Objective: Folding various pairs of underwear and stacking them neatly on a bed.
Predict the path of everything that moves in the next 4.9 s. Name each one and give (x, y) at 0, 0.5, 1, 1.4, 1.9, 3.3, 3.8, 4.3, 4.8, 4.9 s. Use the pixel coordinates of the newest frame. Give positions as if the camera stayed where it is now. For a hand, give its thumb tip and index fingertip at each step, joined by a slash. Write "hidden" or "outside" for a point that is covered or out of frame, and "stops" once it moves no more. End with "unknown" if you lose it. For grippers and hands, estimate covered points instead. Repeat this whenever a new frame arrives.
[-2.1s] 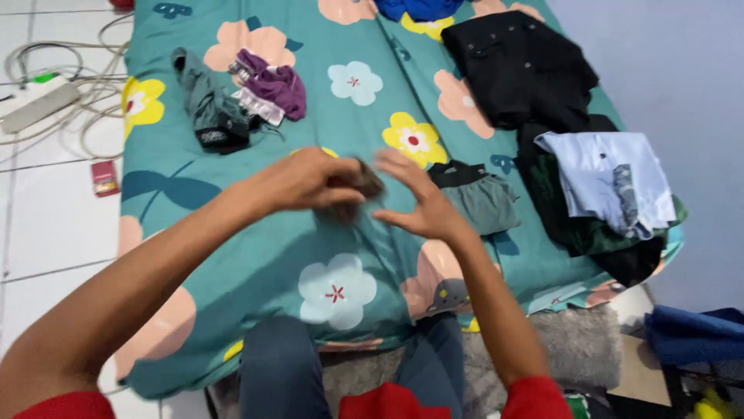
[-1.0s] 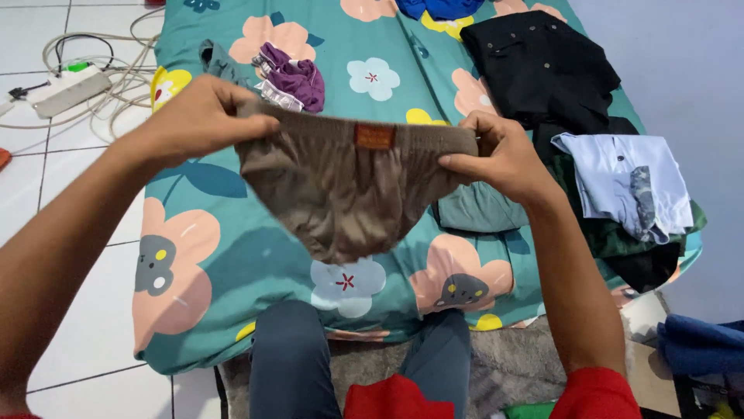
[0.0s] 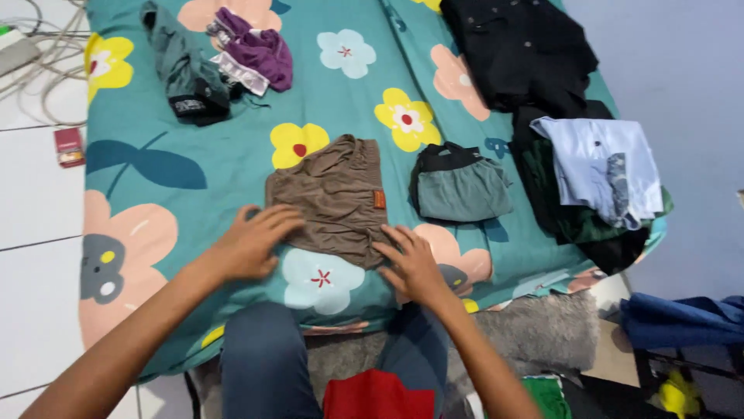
brown briefs: (332, 200) (333, 170) (328, 158) (328, 161) (320, 180) (288, 205) (364, 252) (464, 147) (455, 184) (455, 184)
left hand: (276, 253)/(302, 222) (271, 179)/(261, 172) (275, 178)/(268, 177) (280, 203)/(297, 179) (288, 242)/(297, 213) (282, 223)/(281, 168) (341, 257)/(346, 226) (290, 224)/(293, 218) (241, 236)/(244, 230) (243, 236)/(246, 231)
right hand: (383, 266)/(376, 246) (377, 124)/(388, 113) (366, 127)/(377, 111) (350, 163)/(373, 139) (340, 163)/(348, 164) (280, 231)/(292, 202) (376, 255)/(361, 235) (494, 178)/(478, 165) (464, 164)/(475, 139) (438, 180)/(449, 152)

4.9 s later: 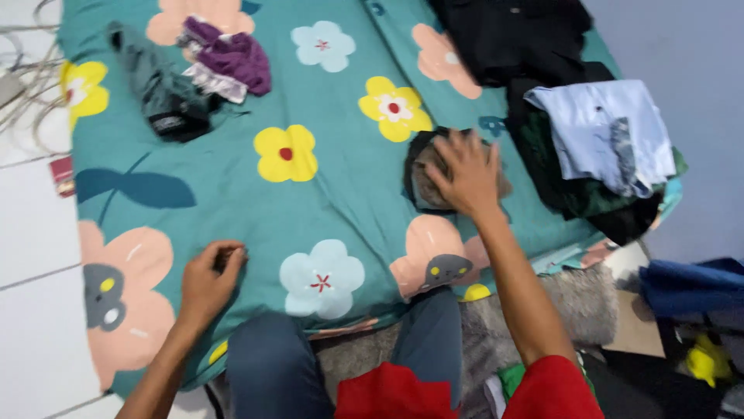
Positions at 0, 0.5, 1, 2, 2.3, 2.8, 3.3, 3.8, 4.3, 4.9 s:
teal briefs with black lettered waistband: (163, 87) (163, 82) (281, 264) (352, 232) (268, 184) (318, 215) (315, 204) (311, 169) (308, 170) (294, 216)
left hand: (238, 250)/(240, 244) (181, 130)/(165, 107) (282, 191)/(284, 177) (217, 219)/(233, 208) (90, 107)/(83, 88) (335, 150)/(327, 110) (250, 222)/(254, 217) (231, 188)/(232, 184) (258, 204)/(234, 178) (300, 265)/(308, 237)
right hand: (429, 169)/(437, 139) (433, 175)/(443, 140) (323, 223)/(303, 186) (462, 113)/(456, 126) (367, 235)/(365, 231) (376, 265)/(380, 254) (375, 271)/(368, 267) (355, 118)/(357, 111) (337, 182)/(366, 158) (316, 207)/(319, 170)

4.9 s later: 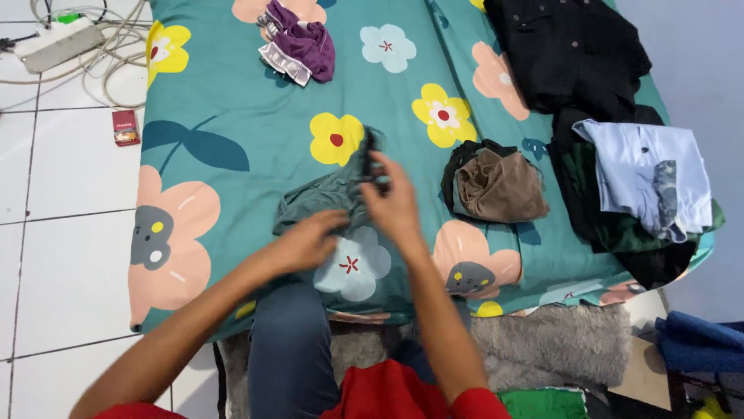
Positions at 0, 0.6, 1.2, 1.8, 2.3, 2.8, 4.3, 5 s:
teal briefs with black lettered waistband: (331, 196) (295, 204) (433, 148) (499, 169) stops
purple briefs with white waistband: (298, 44) (298, 44) (298, 44) (298, 44) (298, 44) (307, 27) (333, 85) (319, 172)
left hand: (333, 240)/(345, 216) (288, 190)/(261, 187) (280, 188)/(294, 183) (277, 191)/(291, 183) (307, 168)/(309, 158) (327, 59)/(330, 47) (132, 43)/(155, 19) (241, 205)/(225, 187)
right hand: (361, 187)/(370, 153) (318, 191)/(337, 189) (465, 144)/(465, 146) (588, 217)/(611, 206) (481, 163)/(498, 145) (479, 166)/(525, 136) (524, 113)/(497, 85) (395, 209)/(409, 191)

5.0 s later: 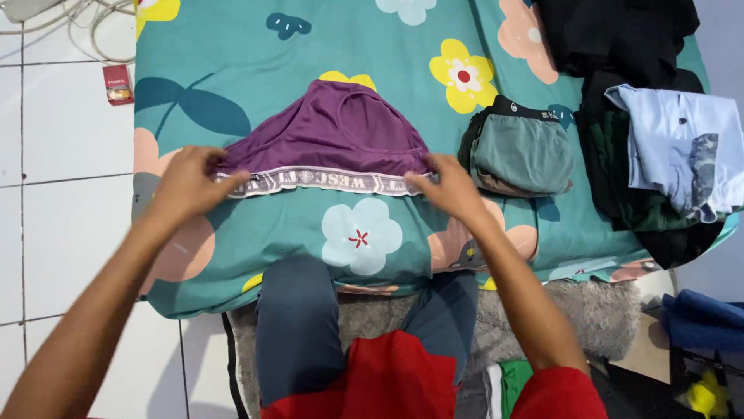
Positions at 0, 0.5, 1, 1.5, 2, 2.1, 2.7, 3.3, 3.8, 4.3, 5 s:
purple briefs with white waistband: (328, 142) (341, 166) (375, 160) (377, 164) (333, 98) (336, 136) (328, 158) (312, 153) (276, 155) (273, 164) (298, 112)
left hand: (245, 177)/(228, 157) (259, 196)/(244, 171) (310, 201)/(297, 158) (223, 119)/(229, 137) (127, 86)/(168, 63) (161, 148)/(200, 133) (373, 236)/(375, 211) (374, 204)/(377, 191) (208, 159)/(192, 155) (223, 182)/(210, 155) (317, 157)/(330, 125)
right hand: (409, 183)/(423, 164) (427, 234)/(426, 183) (481, 135)/(485, 134) (566, 155)/(550, 127) (497, 136)/(499, 110) (466, 170)/(460, 151) (426, 186)/(441, 161) (355, 104)/(356, 83) (330, 86)/(330, 66) (323, 188)/(319, 187) (337, 164)/(343, 132)

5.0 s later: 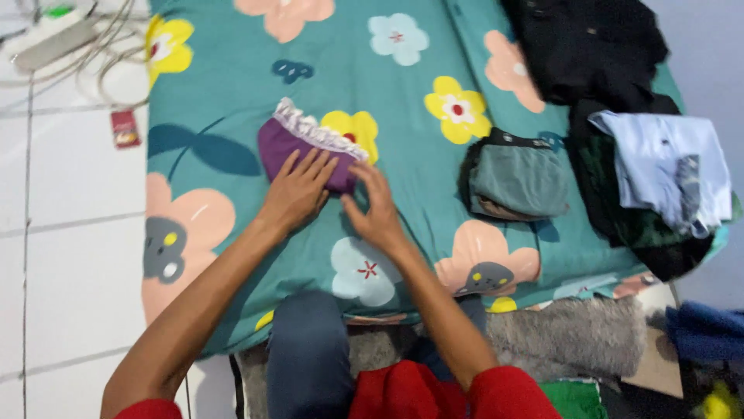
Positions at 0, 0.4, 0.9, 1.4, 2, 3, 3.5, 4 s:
teal briefs with black lettered waistband: (520, 175) (520, 175) (520, 175) (520, 175) (520, 175) (520, 175) (475, 188) (455, 74)
purple briefs with white waistband: (307, 149) (384, 234) (444, 267) (564, 262) (522, 167) (560, 173) (534, 162) hidden
folded grey-green and dark olive underwear pile: (467, 177) (467, 177) (467, 177) (467, 177) (467, 177) (467, 177) (457, 178) (474, 124)
left hand: (324, 189)/(336, 158) (387, 208)/(398, 221) (440, 244)/(438, 234) (527, 283)/(549, 246) (497, 157)/(488, 161) (509, 197)/(523, 158) (542, 192)/(557, 170) (481, 101)/(470, 98)
right hand: (345, 196)/(350, 165) (401, 248)/(403, 186) (463, 258)/(445, 243) (582, 264)/(554, 246) (575, 145)/(575, 136) (602, 177)/(619, 169) unknown

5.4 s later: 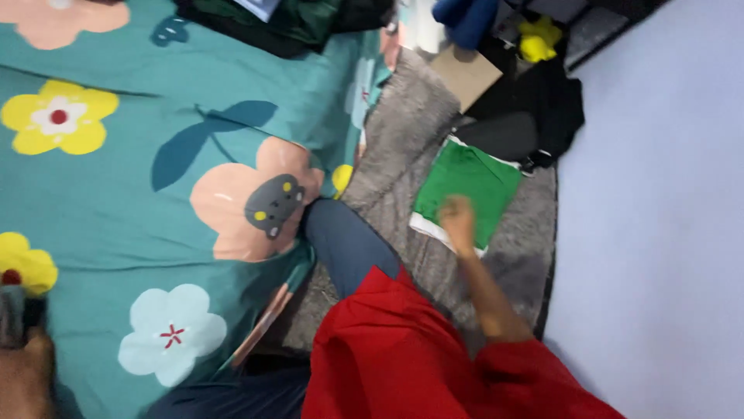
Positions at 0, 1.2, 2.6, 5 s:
teal briefs with black lettered waistband: (12, 314) outside outside hidden
purple briefs with white waistband: hidden outside outside (53, 324)
folded grey-green and dark olive underwear pile: (33, 314) outside outside (3, 369)
folded green and white clothes: (467, 196) (352, 150) outside outside
left hand: (36, 325)/(3, 297) (46, 335)/outside (34, 338)/outside (97, 325)/(75, 308)
right hand: (448, 207)/(447, 196) (375, 150)/(374, 136) outside outside

